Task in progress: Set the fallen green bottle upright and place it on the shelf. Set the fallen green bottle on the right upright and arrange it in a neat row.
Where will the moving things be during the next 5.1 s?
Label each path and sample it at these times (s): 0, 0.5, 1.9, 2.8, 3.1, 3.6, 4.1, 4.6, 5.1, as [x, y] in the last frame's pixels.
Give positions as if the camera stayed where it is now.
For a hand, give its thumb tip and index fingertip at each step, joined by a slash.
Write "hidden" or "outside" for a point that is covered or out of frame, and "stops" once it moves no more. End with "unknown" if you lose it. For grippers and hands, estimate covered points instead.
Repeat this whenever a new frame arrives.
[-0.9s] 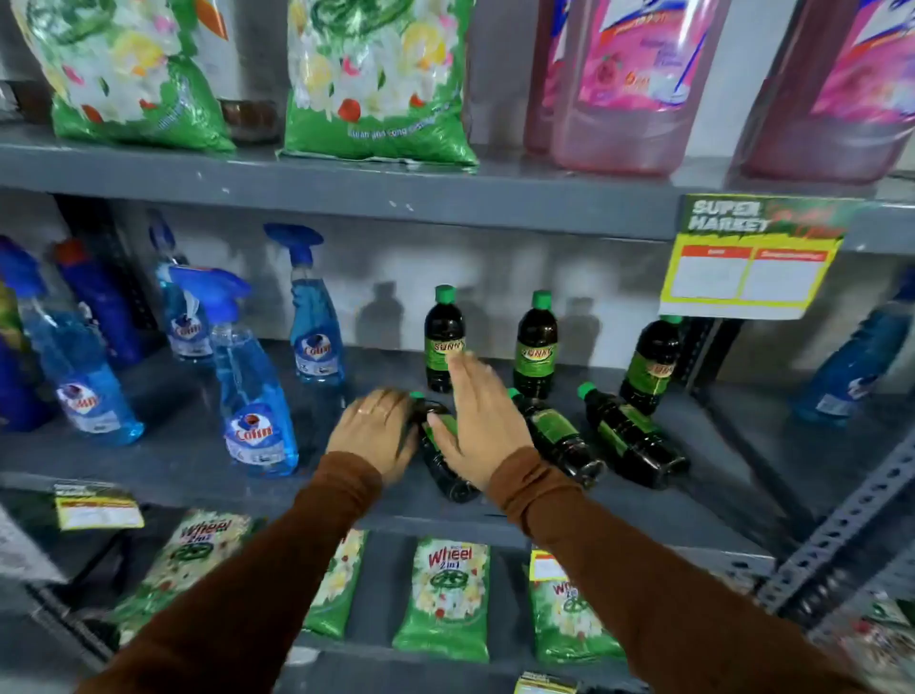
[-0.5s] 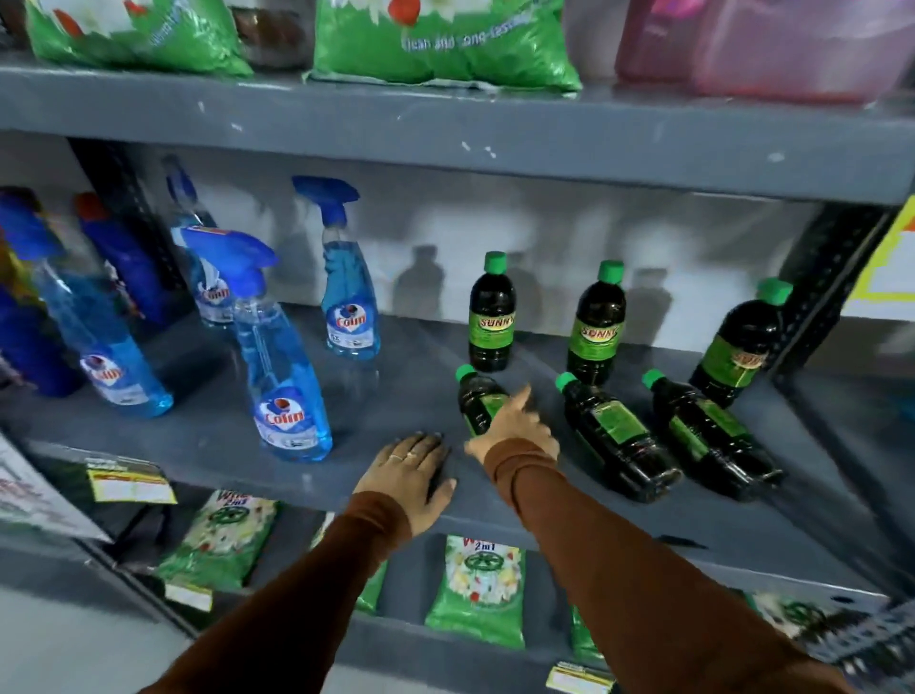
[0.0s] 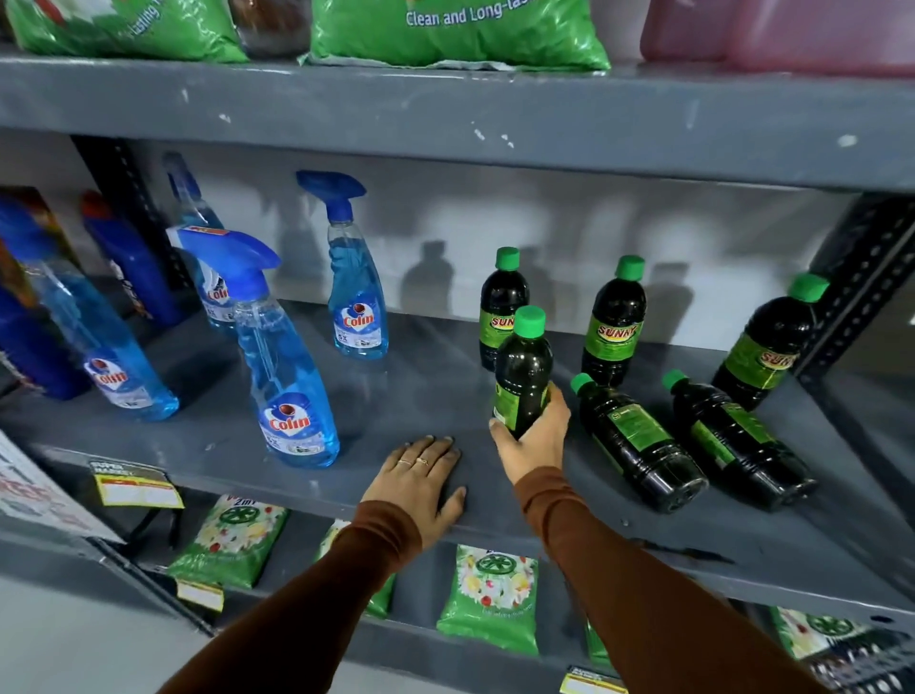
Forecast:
dark Sunny bottle with green cap: [522, 379] [516, 371] [505, 437] [505, 451] stops
dark Sunny bottle with green cap: [639, 442] [639, 442] [639, 442] [623, 427] [645, 411] [654, 414] [650, 416] [649, 420] [658, 463]
left hand: [461, 491]/[449, 463] [462, 488]/[452, 456] [474, 550]/[456, 456] [482, 522]/[445, 486] [478, 510]/[442, 497] [477, 511]/[441, 497] [477, 518]/[441, 504] [480, 558]/[456, 458] [492, 542]/[453, 459]
right hand: [489, 422]/[550, 386] [483, 411]/[559, 379] [477, 492]/[521, 441] [613, 461]/[669, 406] [592, 449]/[661, 434] [593, 441]/[698, 433] [595, 448]/[691, 438] [596, 466]/[658, 438] [605, 522]/[657, 480]

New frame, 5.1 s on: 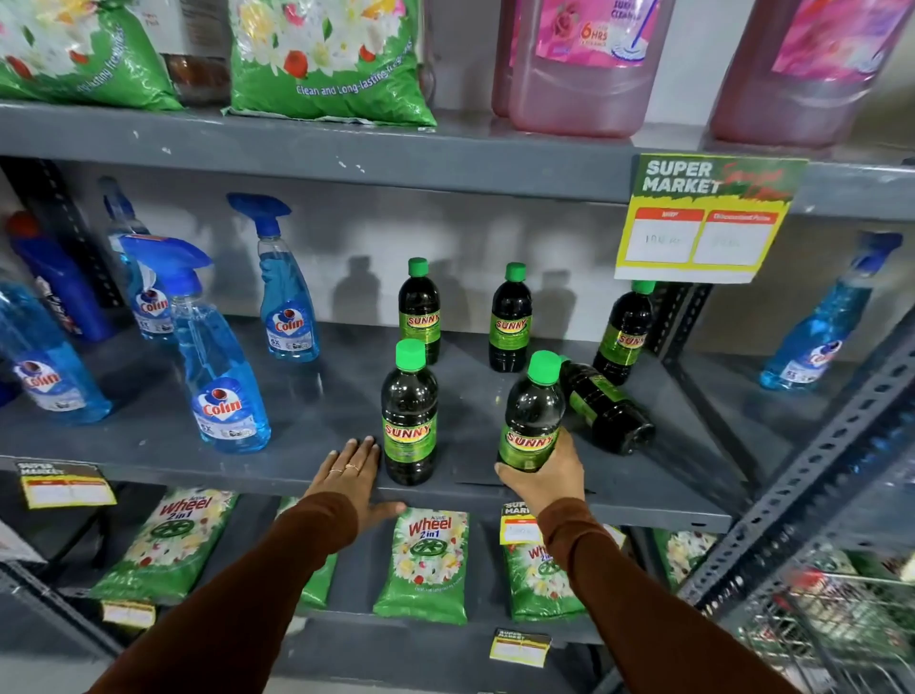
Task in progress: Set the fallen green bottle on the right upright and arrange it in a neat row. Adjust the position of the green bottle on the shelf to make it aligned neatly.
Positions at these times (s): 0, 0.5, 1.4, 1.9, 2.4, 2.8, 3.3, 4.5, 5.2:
dark Sunny bottle with green cap: [603, 406] [603, 406] [623, 378] [643, 403] [640, 395] [643, 394] [674, 426] [675, 434] [675, 434]
left hand: [408, 499]/[375, 435] [411, 495]/[376, 434] [416, 495]/[373, 437] [419, 497]/[373, 439] [417, 496]/[373, 440] [416, 494]/[372, 439] [411, 493]/[374, 440] [343, 427]/[382, 451] [498, 441]/[501, 448]
right hand: [495, 469]/[537, 434] [577, 466]/[586, 423] [603, 430]/[646, 404] [588, 426]/[654, 424] [590, 418]/[687, 412] [593, 424]/[677, 417] [625, 464]/[685, 452] [435, 428]/[434, 424] [576, 437]/[544, 448]

